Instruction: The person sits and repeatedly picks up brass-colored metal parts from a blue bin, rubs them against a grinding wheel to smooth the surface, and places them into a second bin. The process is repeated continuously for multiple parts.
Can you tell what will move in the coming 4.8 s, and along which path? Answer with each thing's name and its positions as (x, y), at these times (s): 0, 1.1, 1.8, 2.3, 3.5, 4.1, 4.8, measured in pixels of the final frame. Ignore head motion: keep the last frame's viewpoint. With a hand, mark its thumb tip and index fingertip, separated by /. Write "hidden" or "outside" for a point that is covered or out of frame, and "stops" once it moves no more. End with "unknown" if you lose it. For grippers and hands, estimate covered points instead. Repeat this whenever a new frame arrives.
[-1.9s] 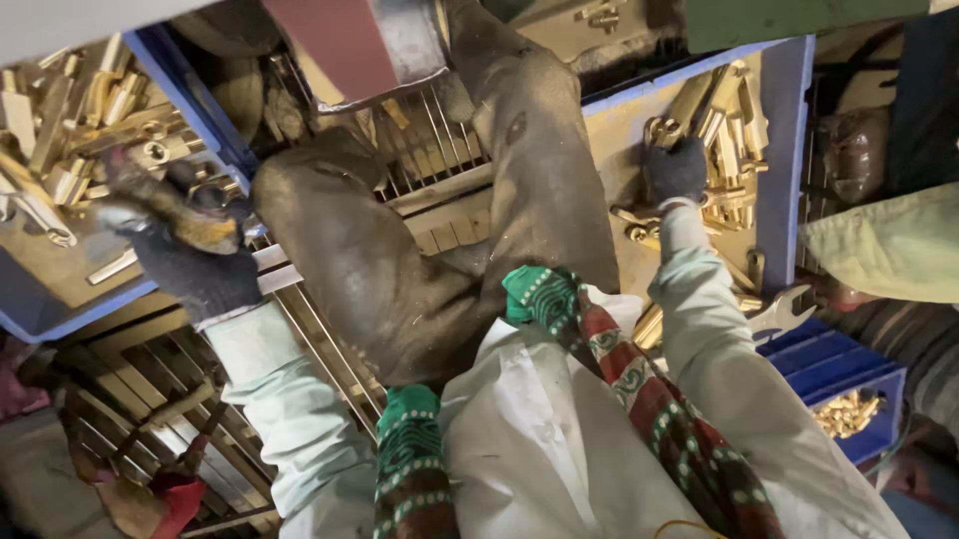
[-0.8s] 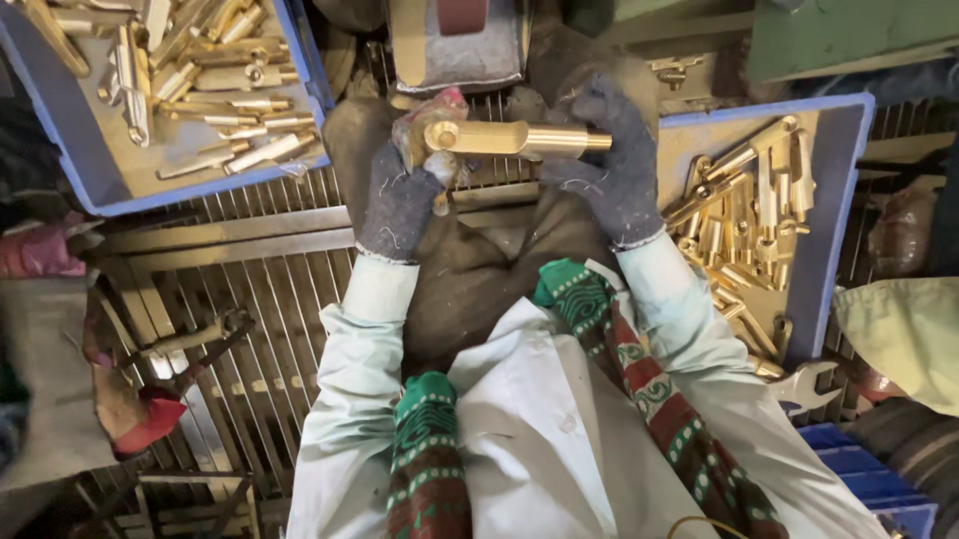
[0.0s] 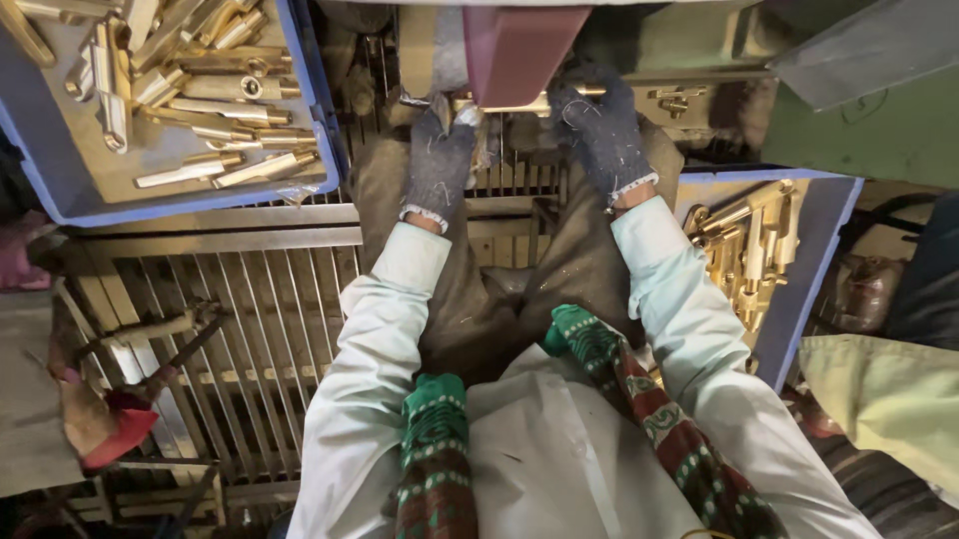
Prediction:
brass lever handle: (517, 102) (469, 90) (483, 109) (514, 104) (550, 172) (547, 122) (535, 111)
left hand: (469, 122)/(461, 120) (435, 49)/(417, 43) (418, 97)/(380, 74) (446, 129)/(439, 107) (482, 198)/(483, 155) (494, 124)/(487, 122) (475, 113)/(452, 108)
right hand: (567, 109)/(578, 69) (491, 149)/(482, 134) (499, 167)/(517, 125) (546, 111)/(563, 80) (585, 192)/(608, 148) (595, 133)/(624, 96) (572, 116)/(595, 79)

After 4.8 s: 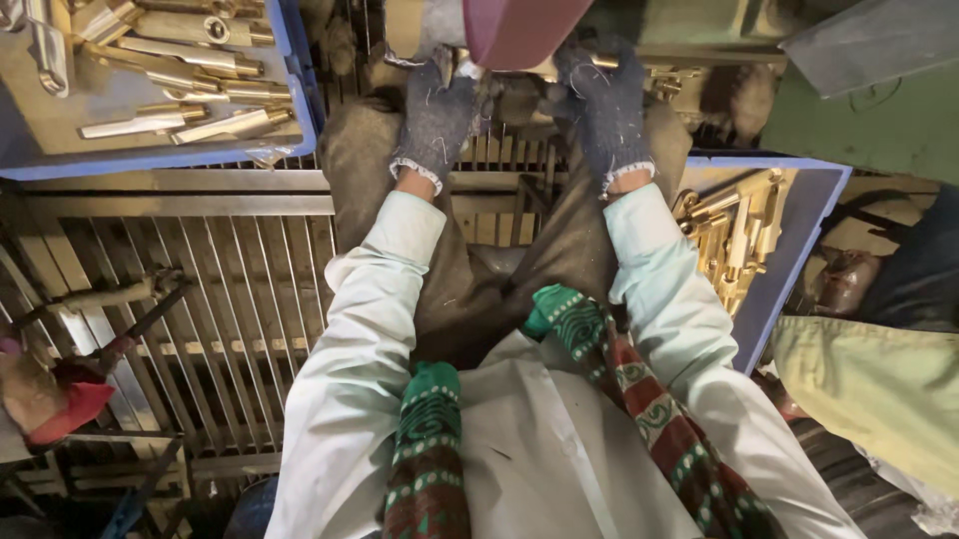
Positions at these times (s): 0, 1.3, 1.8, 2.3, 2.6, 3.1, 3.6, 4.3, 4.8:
brass lever handle: (536, 66) (533, 202) (503, 135) (513, 118) (529, 189) (519, 125) (509, 109) (316, 122) hidden
left hand: (472, 63)/(446, 57) (519, 196)/(535, 150) (494, 84)/(509, 81) (486, 88)/(492, 65) (545, 208)/(545, 148) (505, 85)/(507, 62) (482, 74)/(500, 83) (317, 71)/(270, 40) (190, 69)/(139, 40)
right hand: (577, 73)/(601, 37) (517, 245)/(537, 175) (492, 202)/(485, 154) (514, 140)/(494, 130) (512, 226)/(540, 176) (491, 208)/(511, 138) (497, 139)/(492, 141) (609, 196)/(653, 154) (681, 202)/(714, 211)

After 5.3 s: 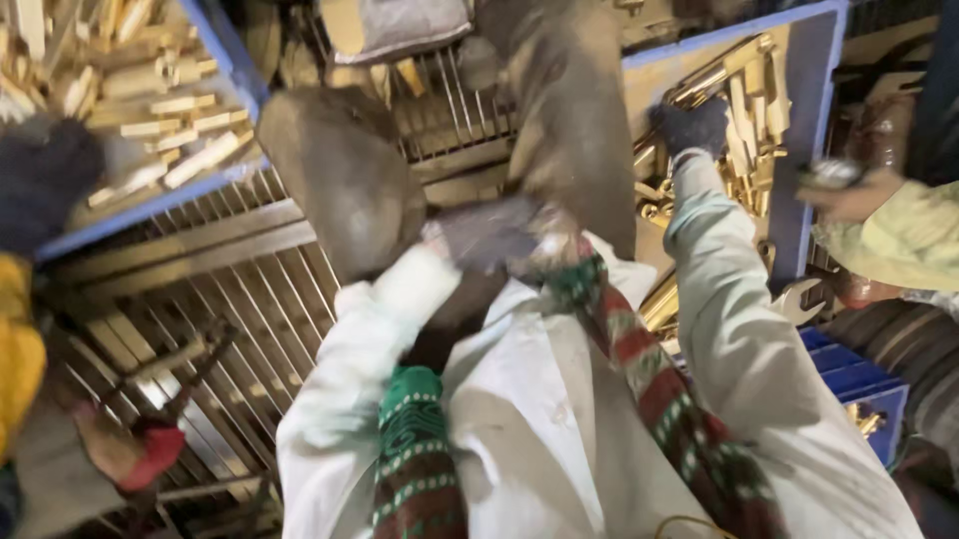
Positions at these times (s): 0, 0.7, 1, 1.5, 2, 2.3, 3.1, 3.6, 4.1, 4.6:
brass lever handle: hidden hidden hidden (726, 119) (642, 93) (490, 123) (414, 7) (420, 10) (423, 3) (402, 92)
left hand: (517, 201)/(515, 180) (487, 191)/(493, 182) (495, 167)/(500, 158) (505, 169)/(515, 162) (494, 169)/(501, 101) (417, 176)/(400, 100) (359, 23)/(361, 14) (377, 35)/(375, 44) (383, 27)/(381, 10) (355, 118)/(322, 51)
right hand: (655, 110)/(697, 106) (682, 102)/(721, 95) (682, 112)/(719, 101) (699, 94)/(720, 84) (733, 113)/(727, 144) (530, 138)/(555, 43) outside (464, 2)/outside outside (442, 141)/(454, 68)

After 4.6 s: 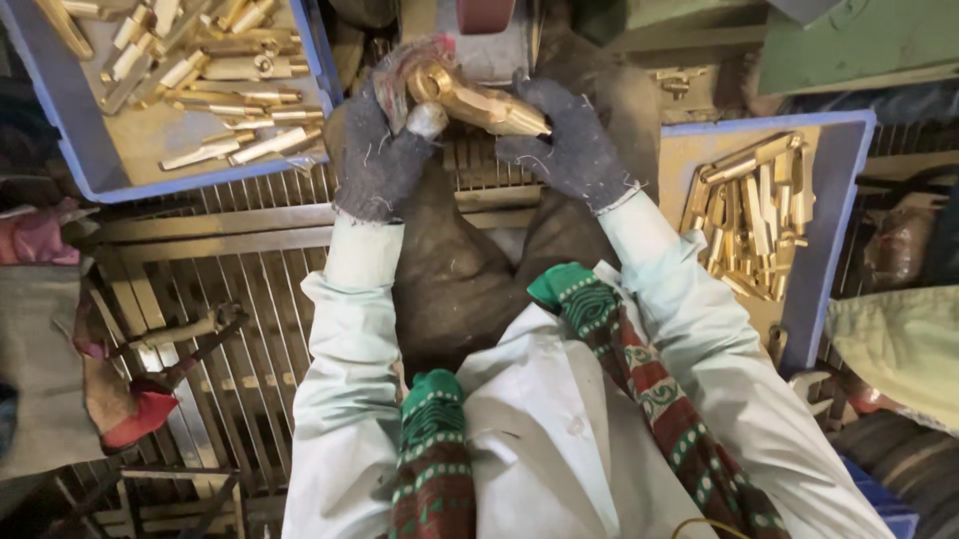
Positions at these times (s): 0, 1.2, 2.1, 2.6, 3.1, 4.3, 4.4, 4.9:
brass lever handle: (479, 102) (462, 56) (489, 57) (494, 59) (555, 81) (531, 72) (528, 68) (515, 75)
left hand: (437, 116)/(419, 61) (422, 49)/(400, 27) (443, 65)/(444, 71) (447, 63)/(449, 56) (494, 105)/(488, 63) (475, 82)/(467, 74) (466, 97)/(459, 94) (466, 81)/(455, 77)
right hand: (499, 154)/(520, 94) (480, 111)/(498, 62) (531, 51)/(554, 21) (535, 53)/(575, 15) (594, 98)/(610, 47) (562, 66)/(582, 39) (561, 64)/(578, 35) (552, 67)/(579, 37)

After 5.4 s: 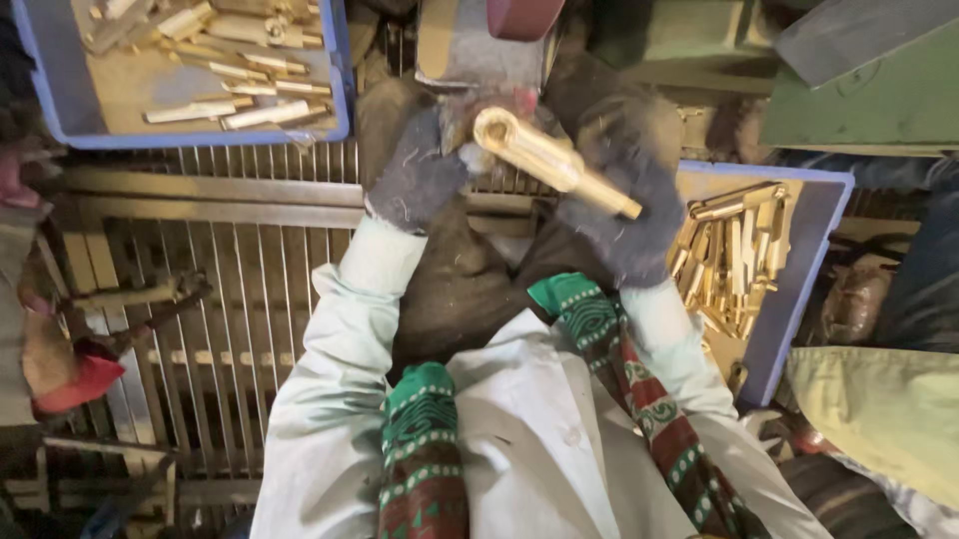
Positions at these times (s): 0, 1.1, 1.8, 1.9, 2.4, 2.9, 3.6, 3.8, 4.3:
brass lever handle: (554, 162) (502, 101) (547, 176) (543, 192) (510, 98) (505, 84) (200, 56) (176, 23) (196, 17)
brass lever handle: (740, 202) (740, 202) (740, 202) (740, 202) (740, 202) (740, 202) (730, 190) (729, 188) (761, 193)
left hand: (485, 148)/(497, 108) (482, 72)/(480, 59) (546, 180)/(552, 122) (535, 192)/(556, 139) (501, 68)/(508, 54) (490, 57)/(492, 52) (115, 42)/(150, 26) (145, 31)/(175, 27) (288, 76)/(330, 38)
right hand: (561, 201)/(602, 160) (492, 127)/(482, 115) (510, 221)/(534, 163) (523, 246)/(507, 191) (477, 154)/(490, 106) (500, 84)/(488, 90) (703, 172)/(724, 177) (703, 175)/(729, 179) (764, 197)/(771, 190)

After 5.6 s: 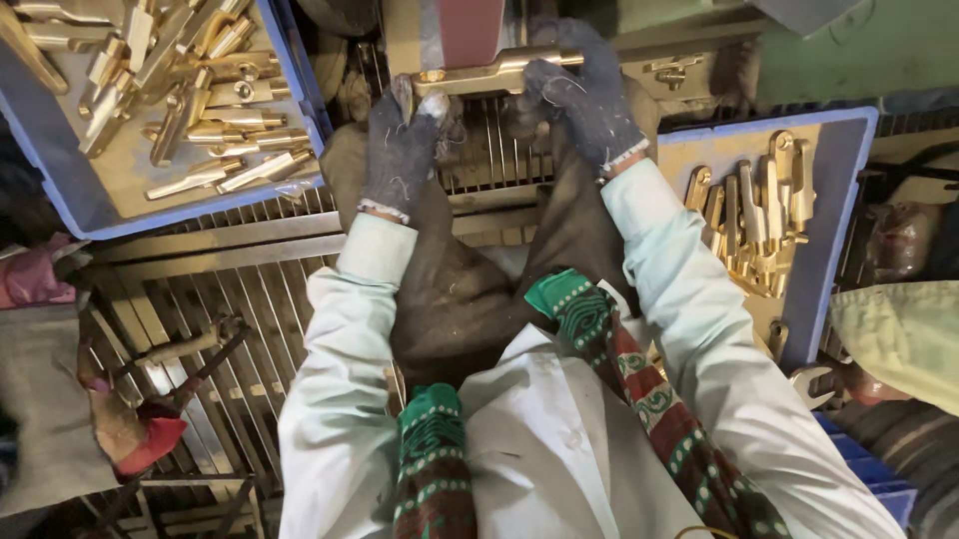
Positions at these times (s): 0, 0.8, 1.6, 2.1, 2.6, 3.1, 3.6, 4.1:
brass lever handle: (494, 73) (517, 132) (462, 79) (463, 90) (502, 144) (492, 85) (498, 88) (503, 89)
left hand: (438, 104)/(434, 82) (464, 154)/(456, 116) (421, 65)/(407, 51) (419, 51)/(372, 46) (436, 152)/(415, 121) (428, 125)/(425, 95) (443, 97)/(447, 110) (447, 102)/(444, 96)
right hand: (547, 87)/(564, 25) (552, 157)/(571, 104) (487, 129)/(482, 124) (477, 124)/(471, 111) (530, 175)/(558, 109) (538, 102)/(555, 58) (531, 79)/(561, 49) (529, 87)/(547, 53)

